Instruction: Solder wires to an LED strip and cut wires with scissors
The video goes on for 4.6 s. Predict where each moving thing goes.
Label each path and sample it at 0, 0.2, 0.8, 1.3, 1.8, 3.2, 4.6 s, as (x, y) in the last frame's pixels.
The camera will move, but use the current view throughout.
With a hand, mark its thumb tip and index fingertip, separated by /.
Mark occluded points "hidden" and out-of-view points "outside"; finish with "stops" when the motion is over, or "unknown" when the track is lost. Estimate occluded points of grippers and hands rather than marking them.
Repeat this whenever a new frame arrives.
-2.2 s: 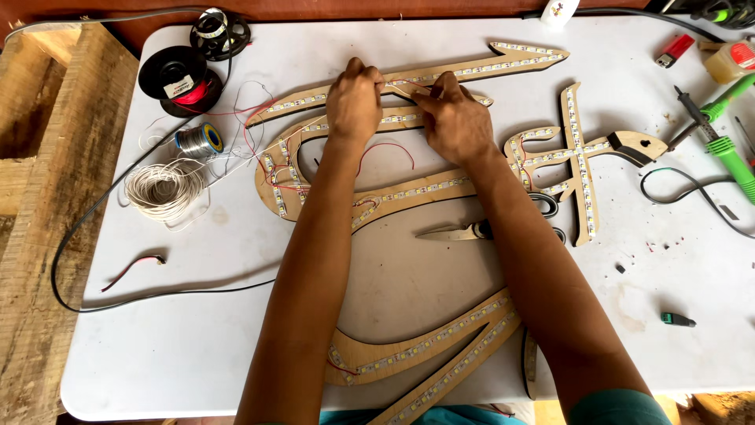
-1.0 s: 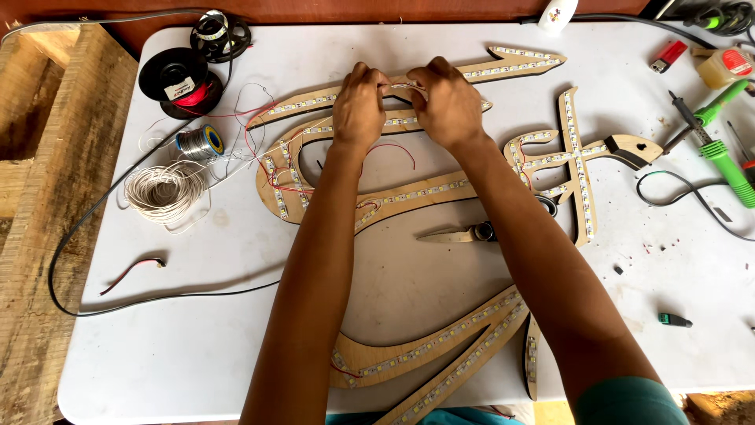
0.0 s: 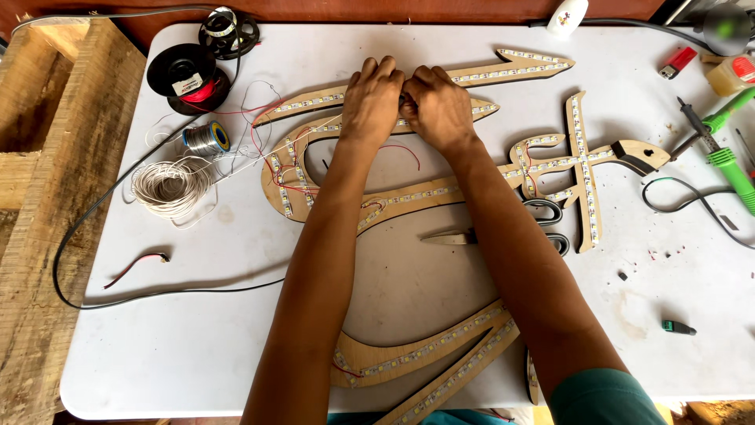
green soldering iron with ribbed grip: (717, 153) (717, 153) (717, 153) (717, 153) (717, 153) (729, 167) (529, 82)
right hand: (409, 100)/(412, 94) (414, 99)/(409, 90) (413, 89)/(407, 87) (413, 88)/(404, 84) (416, 102)/(400, 92) (729, 185)/outside (556, 53)/(549, 77)

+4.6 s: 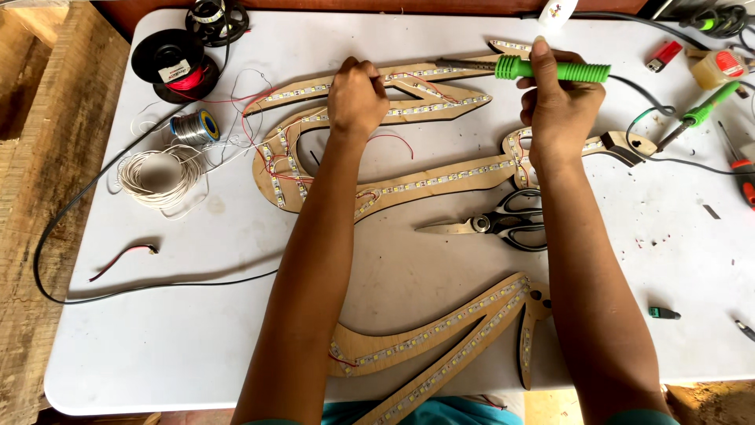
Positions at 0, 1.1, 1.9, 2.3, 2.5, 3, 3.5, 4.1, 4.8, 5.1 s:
green soldering iron with ribbed grip: (519, 68) (478, 84) (451, 104) (449, 104) (447, 103) (446, 105) (447, 104) (443, 108) stops
right hand: (546, 40)/(538, 65) (493, 74)/(489, 78) (456, 103)/(463, 104) (451, 104)/(458, 104) (451, 104)/(458, 104) (450, 105)/(457, 106) (451, 109)/(455, 101) (446, 117)/(448, 105) stops

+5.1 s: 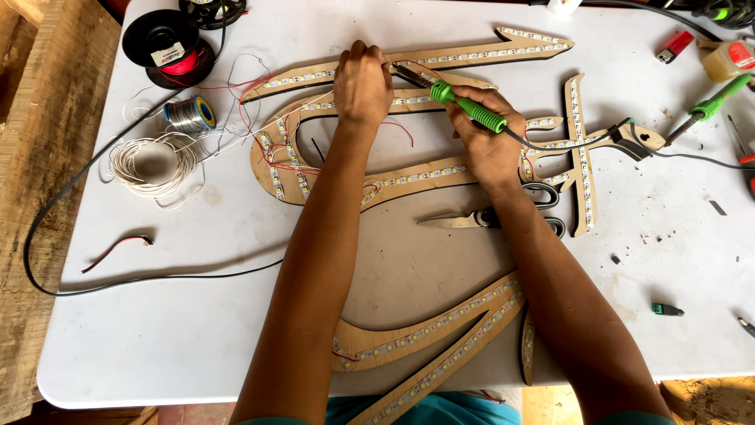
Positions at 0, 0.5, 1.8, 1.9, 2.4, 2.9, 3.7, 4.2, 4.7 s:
green soldering iron with ribbed grip: (448, 94) (448, 94) (446, 97) (447, 97) (445, 97) (445, 97) (484, 79) (626, 33) outside
right hand: (450, 106)/(453, 92) (451, 107)/(453, 92) (449, 108)/(450, 92) (448, 108)/(449, 92) (448, 108)/(451, 92) (448, 109)/(450, 93) (485, 86)/(490, 77) (635, 51)/(636, 40) outside

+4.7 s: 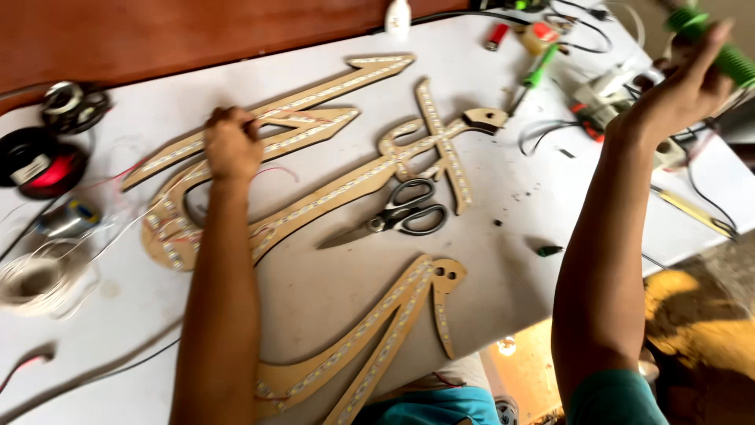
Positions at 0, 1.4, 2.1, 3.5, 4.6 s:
green soldering iron with ribbed grip: (696, 28) (539, 109) stops
black-handled scissors: (383, 221) (383, 221) (395, 175) (314, 120) (371, 223)
thin white wire: (252, 123) (251, 122) (249, 121) (254, 119) (246, 107)
left hand: (251, 125)/(254, 120) (252, 121)/(247, 121) (252, 122)/(249, 121) (249, 119)/(251, 118) (242, 104)/(239, 107)
right hand: (715, 29)/(685, 67) (445, 155)/(441, 142) (411, 198)/(402, 177) (329, 138)/(340, 120) (400, 219)/(374, 203)

